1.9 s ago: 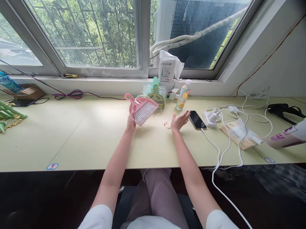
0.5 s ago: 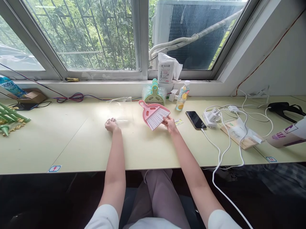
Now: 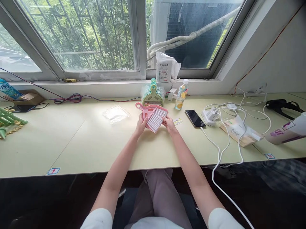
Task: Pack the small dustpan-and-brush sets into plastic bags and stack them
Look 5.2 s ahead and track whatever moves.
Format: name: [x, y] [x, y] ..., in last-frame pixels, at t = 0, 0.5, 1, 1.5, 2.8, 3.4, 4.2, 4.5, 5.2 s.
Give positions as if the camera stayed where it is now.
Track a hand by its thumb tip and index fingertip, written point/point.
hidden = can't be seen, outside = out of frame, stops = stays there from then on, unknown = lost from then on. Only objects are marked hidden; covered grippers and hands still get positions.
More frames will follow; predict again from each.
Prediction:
pink dustpan: [153, 116] [154, 120] [154, 122] [153, 122] [145, 128] [162, 129] [160, 128] stops
pink brush with white bristles: [153, 118] [153, 121] [156, 122] [153, 123] [170, 126] [160, 130] stops
left hand: [146, 115]/[145, 111] [151, 119]/[152, 113] [150, 116]/[153, 112] [148, 117]/[151, 113] [136, 120]/[133, 124] [149, 122]/[148, 126] [144, 124]/[149, 123] stops
right hand: [162, 117]/[161, 115] [154, 119]/[155, 116] [156, 117]/[157, 117] [155, 118]/[155, 117] [167, 121]/[169, 121] [157, 124]/[157, 124] [154, 126]/[155, 125] stops

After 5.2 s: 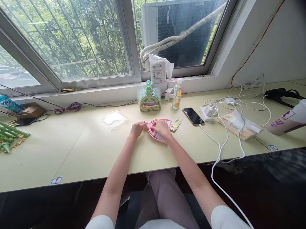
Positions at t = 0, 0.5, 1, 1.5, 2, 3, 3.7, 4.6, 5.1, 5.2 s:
pink dustpan: [158, 129] [157, 127] [146, 118] [135, 116] [140, 117] [147, 119] stops
pink brush with white bristles: [157, 132] [155, 130] [146, 120] [135, 117] [140, 119] [148, 120] stops
colorful label card: [176, 124] [176, 124] [159, 124] [154, 124] [155, 125] [150, 125] [149, 125] [148, 123] stops
left hand: [143, 126]/[147, 127] [144, 122]/[143, 114] [141, 120]/[141, 116] [131, 119]/[129, 115] [138, 120]/[135, 115] [145, 121]/[144, 116] [148, 125]/[145, 115] [147, 124]/[144, 114] [133, 116]/[135, 116] [127, 118]/[127, 116]
right hand: [153, 127]/[153, 127] [153, 124]/[153, 123] [162, 120]/[163, 116] [163, 122]/[161, 120] [163, 123]/[163, 116] [158, 118]/[158, 116] [157, 118]/[161, 114] [152, 121]/[153, 120] stops

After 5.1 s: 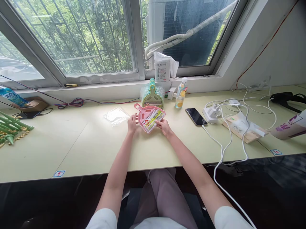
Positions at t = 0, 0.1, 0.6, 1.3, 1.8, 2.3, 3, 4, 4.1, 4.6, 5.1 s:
pink dustpan: [150, 117] [150, 117] [149, 118] [149, 122] [148, 123] [152, 119] [151, 115] [151, 112] stops
pink brush with white bristles: [150, 118] [150, 118] [149, 119] [149, 123] [148, 124] [153, 119] [151, 116] [152, 113] stops
clear plastic bag: [116, 116] [116, 116] [121, 119] [123, 119] [125, 115] [126, 112] [142, 106] [149, 109] [150, 109] [150, 112] [149, 113]
left hand: [135, 114]/[138, 114] [129, 115]/[130, 113] [130, 121]/[129, 119] [129, 124]/[134, 121] [131, 121]/[134, 113] [131, 119]/[136, 113] [130, 114]/[117, 111] [148, 121]/[150, 116] [148, 120]/[149, 113] [151, 121]/[149, 112] [145, 116]/[147, 111]

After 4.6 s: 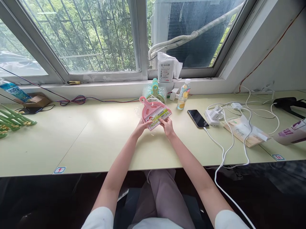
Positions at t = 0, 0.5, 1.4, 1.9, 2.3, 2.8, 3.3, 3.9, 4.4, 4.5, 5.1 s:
left hand: [153, 121]/[151, 112] [147, 115]/[149, 111] [152, 120]/[155, 116] [154, 123]/[154, 117] stops

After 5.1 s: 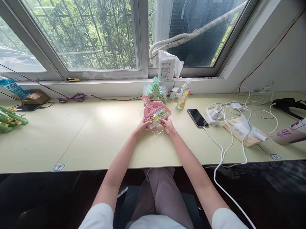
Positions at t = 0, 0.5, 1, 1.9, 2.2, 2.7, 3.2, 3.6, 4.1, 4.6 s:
pink dustpan: [155, 112] [155, 111] [155, 112] [148, 112] [149, 113] [153, 114] [153, 114] [154, 110] [153, 110] [156, 107]
pink brush with white bristles: [155, 113] [155, 113] [155, 113] [148, 113] [149, 114] [153, 116] [153, 116] [154, 112] [153, 111] [156, 109]
colorful label card: [158, 118] [157, 117] [158, 117] [150, 116] [152, 118] [154, 120] [153, 119] [154, 116] [153, 116] [156, 112]
clear plastic bag: [154, 114] [154, 114] [154, 114] [148, 115] [149, 114] [153, 116] [153, 116] [154, 112] [153, 111] [156, 107]
left hand: [153, 122]/[151, 114] [152, 122]/[152, 114] [152, 122]/[152, 114] [144, 119]/[146, 114] [145, 119]/[147, 115] [149, 123]/[150, 118] [146, 117]/[149, 118] [146, 118]/[145, 120] [143, 117]/[142, 119] [141, 115]/[141, 112]
right hand: [159, 118]/[161, 116] [160, 118]/[161, 116] [160, 118]/[161, 116] [165, 118]/[164, 112] [163, 116]/[163, 115] [164, 114]/[164, 115] [163, 117]/[164, 114] [164, 116]/[166, 113] [160, 119]/[164, 112] [164, 115]/[166, 108]

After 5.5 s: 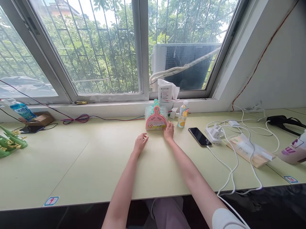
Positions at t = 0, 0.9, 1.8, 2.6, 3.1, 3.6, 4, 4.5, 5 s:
pink dustpan: [156, 121] [156, 121] [156, 121] [156, 121] [157, 121] [155, 130] [154, 138] [147, 131] [150, 132]
pink brush with white bristles: [156, 122] [156, 122] [156, 122] [156, 122] [156, 122] [155, 131] [154, 139] [146, 133] [149, 134]
colorful label card: [156, 125] [157, 125] [157, 125] [157, 125] [156, 126] [156, 136] [156, 145] [152, 138] [154, 140]
clear plastic bag: [156, 121] [156, 121] [156, 121] [156, 121] [157, 121] [155, 130] [154, 139] [148, 133] [151, 135]
left hand: [148, 137]/[147, 135] [146, 139]/[148, 139] [147, 139]/[148, 140] [147, 139]/[149, 140] [147, 139]/[149, 140] [144, 136]/[146, 136] [145, 134]/[150, 134] [141, 132]/[141, 129] [145, 133]/[144, 130]
right hand: [164, 128]/[167, 121] [167, 138]/[164, 137] [167, 140]/[163, 139] [166, 139]/[163, 138] [165, 128]/[167, 127] unknown

